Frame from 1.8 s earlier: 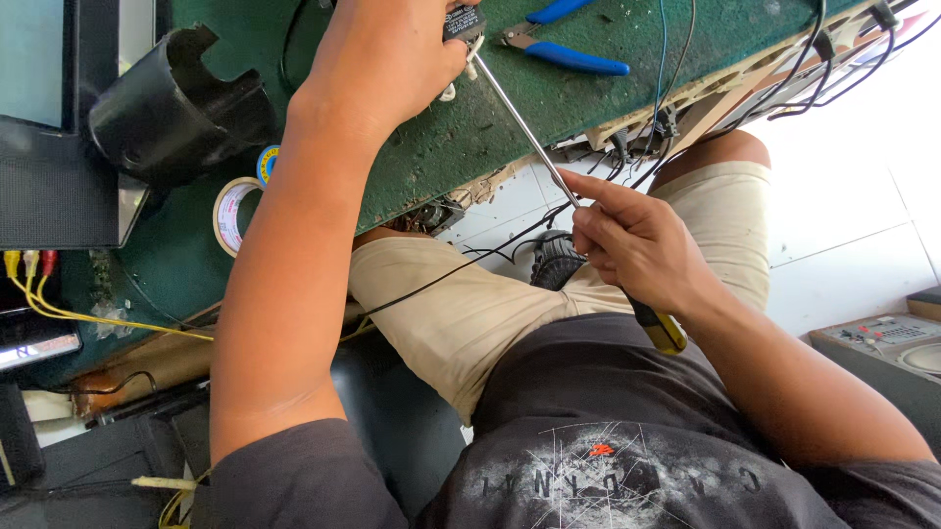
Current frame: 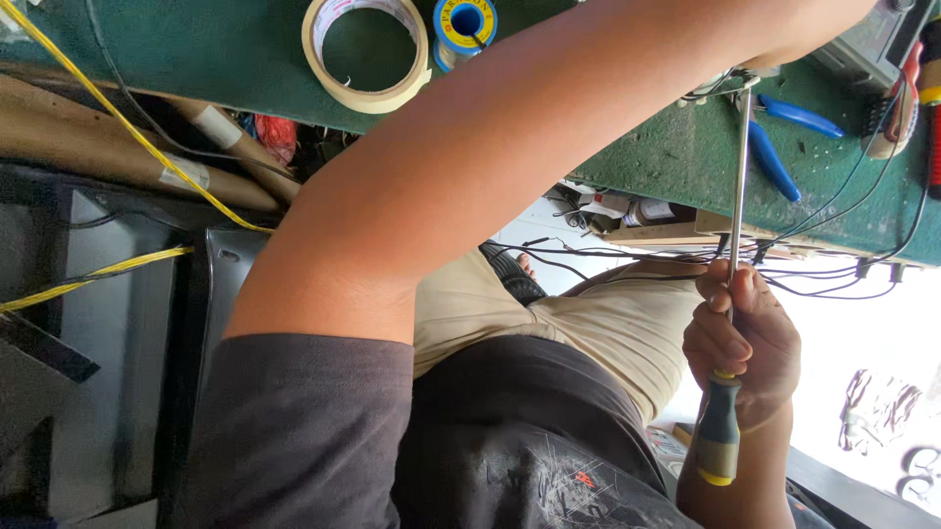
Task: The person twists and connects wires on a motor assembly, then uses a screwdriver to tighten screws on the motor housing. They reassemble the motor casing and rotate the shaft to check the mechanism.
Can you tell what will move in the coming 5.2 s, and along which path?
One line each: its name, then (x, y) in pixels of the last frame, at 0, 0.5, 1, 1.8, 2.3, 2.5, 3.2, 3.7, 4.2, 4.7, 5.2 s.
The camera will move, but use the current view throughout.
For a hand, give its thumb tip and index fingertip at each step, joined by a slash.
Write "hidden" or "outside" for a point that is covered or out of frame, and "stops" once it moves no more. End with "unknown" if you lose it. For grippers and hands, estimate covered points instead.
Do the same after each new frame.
long screwdriver with black and yellow handle: (732, 294) (723, 285) (709, 292) (699, 288) (697, 296) (701, 282) (714, 304) (780, 353) (767, 356) (701, 369) (861, 273)
fan motor assembly with black neck: hidden hidden (716, 64) (710, 46) (714, 49) (737, 41) (730, 46) (700, 28) (698, 28) (715, 23) (734, 18)
right hand: (740, 287)/(718, 279) (731, 280)/(708, 269) (710, 278)/(690, 276) (697, 249)/(662, 258) (692, 250)/(666, 273) (703, 249)/(686, 226) (698, 296)/(682, 269) (760, 359)/(733, 341) (745, 360)/(721, 345) (676, 356)/(683, 352) (780, 344)/(812, 321)

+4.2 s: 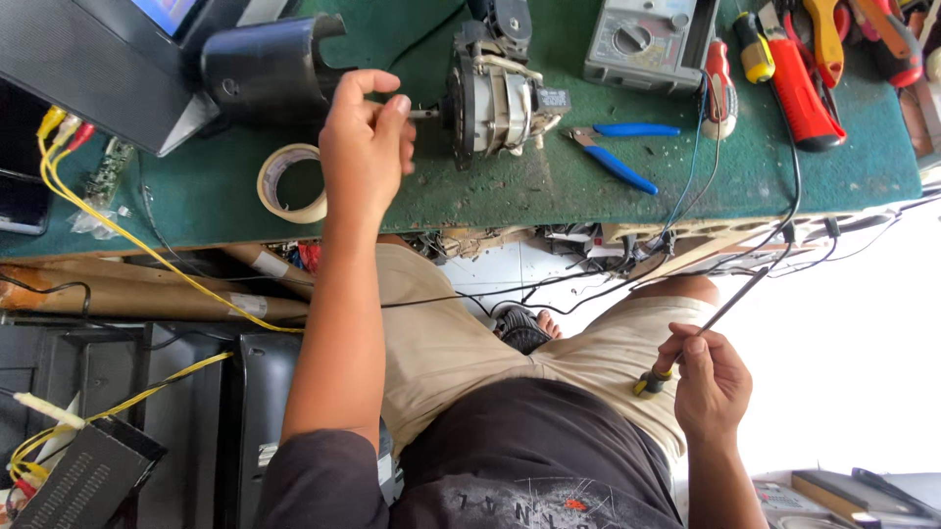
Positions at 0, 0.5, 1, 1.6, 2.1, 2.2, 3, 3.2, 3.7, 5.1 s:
long screwdriver with black and yellow handle: (698, 335) (656, 366) (720, 236) outside (831, 2) (810, 32) (771, 26) (769, 19) (789, 24) (789, 24)
fan motor assembly with black neck: (493, 106) (494, 101) (497, 95) (486, 56) (491, 97) (491, 97) (491, 97) (491, 97) (491, 97) (506, 95)
black plastic motor cover: (272, 71) (272, 71) (272, 71) (272, 71) (272, 71) (272, 71) (272, 71) (277, 64) (254, 18) (748, 165)
left hand: (400, 113)/(398, 99) (418, 169)/(412, 178) (436, 139)/(430, 101) (425, 129)/(418, 82) (449, 154)/(444, 110) (450, 163)/(444, 119) (326, 104)/(212, 44) (322, 100)/(203, 39) (243, 97)/(124, 42) (420, 101)/(444, 88)
right hand: (696, 347)/(676, 339) (642, 362)/(651, 357) (704, 320)/(723, 291) (748, 96)/(790, 47) (777, 121)/(797, 91) (770, 128)/(794, 99) (767, 104)/(768, 103) (768, 108)/(765, 106) (794, 104)/(805, 104) (675, 261)/(828, 172)

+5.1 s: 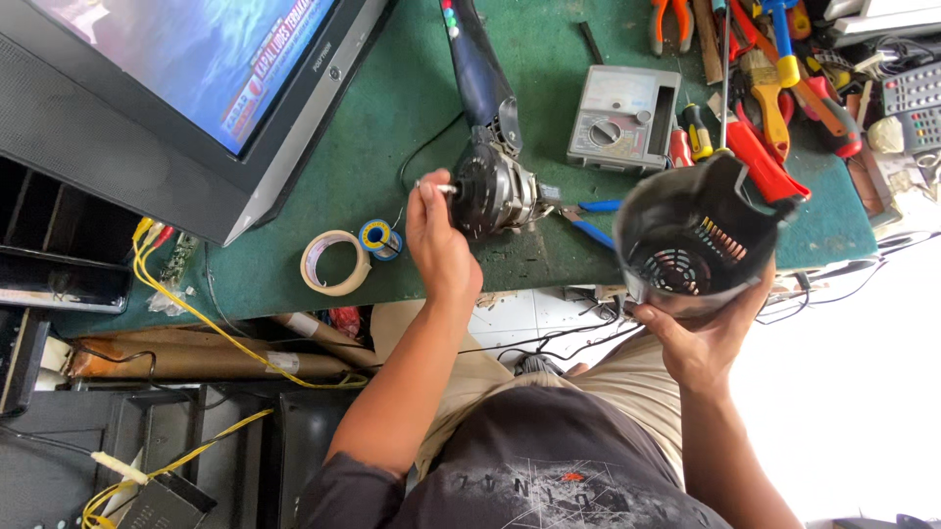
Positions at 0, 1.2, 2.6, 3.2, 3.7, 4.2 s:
fan motor assembly with black neck: (494, 188) (411, 279) (445, 245) (455, 248) (446, 248) (452, 241)
black plastic motor cover: (694, 238) (496, 292) (525, 235) (530, 240) (519, 242) (507, 237)
left hand: (426, 195)/(445, 182) (277, 286)/(321, 288) (324, 267)/(367, 272) (357, 257)/(395, 262) (350, 259)/(390, 259) (383, 248)/(421, 245)
right hand: (642, 319)/(757, 244) (497, 346)/(558, 233) (495, 318)/(542, 214) (489, 319)/(533, 212) (491, 313)/(529, 205) (496, 309)/(529, 202)

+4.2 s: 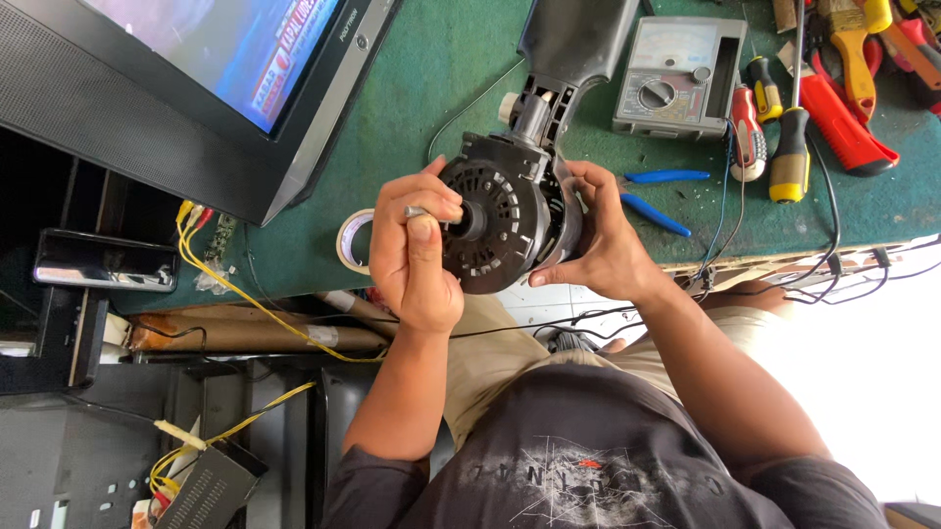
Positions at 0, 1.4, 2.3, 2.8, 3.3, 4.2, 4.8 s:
fan motor assembly with black neck: (497, 217) (514, 184) (528, 178) hidden hidden (503, 201) (511, 185)
black plastic motor cover: (562, 213) (587, 225) (588, 217) (637, 218) (625, 234) (596, 247) (566, 237)
left hand: (422, 226)/(461, 222) (467, 200)/(503, 171) (480, 189)/(517, 166) unknown
right hand: (536, 286)/(572, 171) (586, 312)/(669, 208) (590, 306)/(670, 193) (611, 319)/(679, 183) (593, 320)/(652, 204) (580, 345)/(676, 229) (546, 320)/(612, 214)

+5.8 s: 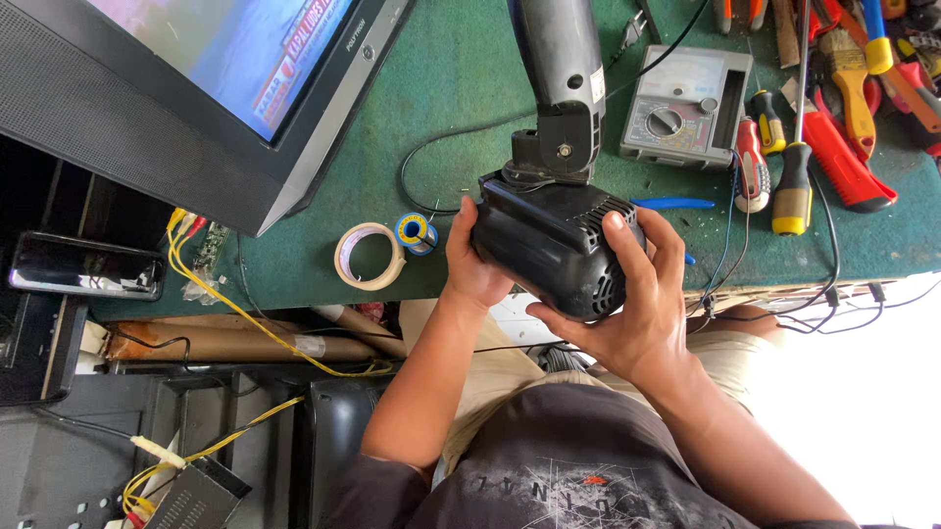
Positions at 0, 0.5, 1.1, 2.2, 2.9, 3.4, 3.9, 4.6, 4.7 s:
fan motor assembly with black neck: (518, 191) (519, 193) (523, 189) (543, 191) (526, 180) (516, 186) (587, 215) (605, 186) (598, 190)
black plastic motor cover: (559, 247) (557, 247) (559, 243) (573, 247) (627, 264) (576, 230) (656, 220) (613, 244) (605, 248)
left hand: (467, 205)/(532, 200) (470, 204)/(532, 200) (479, 204)/(530, 204) (489, 203)/(523, 207) (513, 253)/(489, 218) (472, 222)/(500, 189) (622, 346)/(573, 189) (617, 277)/(593, 226) (624, 282)/(586, 211)
right hand: (536, 318)/(618, 227) (536, 315)/(622, 223) (534, 308)/(620, 219) (569, 292)/(604, 252) (602, 378)/(661, 249) (564, 318)/(627, 198) (703, 220)/(627, 168) (660, 229)/(576, 214) (660, 221)/(569, 209)

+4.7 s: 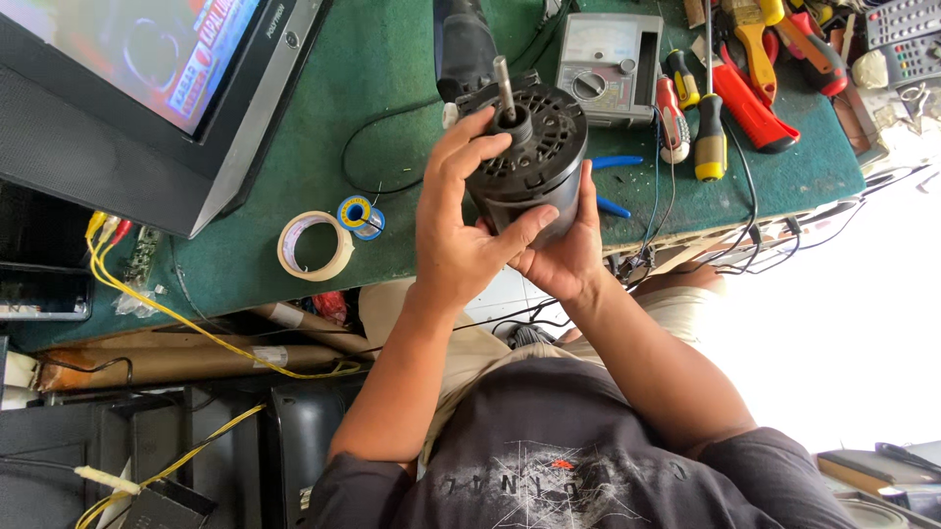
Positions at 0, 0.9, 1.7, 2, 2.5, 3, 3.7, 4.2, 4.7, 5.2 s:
fan motor assembly with black neck: (523, 143) (460, 181) (497, 170) (501, 182) (492, 167) (486, 148) (482, 154) (518, 148) (523, 133) (502, 161)
black plastic motor cover: (537, 198) (515, 196) (550, 193) (555, 206) (539, 204) (517, 195) (508, 202) (522, 195) (525, 185) (549, 173)
left hand: (551, 219)/(507, 153) (510, 260)/(435, 174) (561, 245)/(524, 161) (551, 267)/(535, 175) (532, 244)/(526, 163) (522, 228)/(516, 159) (517, 224)/(447, 160) (533, 207)/(490, 146) (529, 201)/(477, 130) (503, 241)/(462, 200)
right hand: (588, 172)/(505, 171) (573, 174)/(501, 185) (600, 156)/(523, 171) (608, 167)/(528, 194) (573, 214)/(568, 173) (871, 313)/outside (558, 188)/(562, 126) (528, 241)/(578, 144) (530, 232)/(583, 137) (525, 242)/(463, 177)

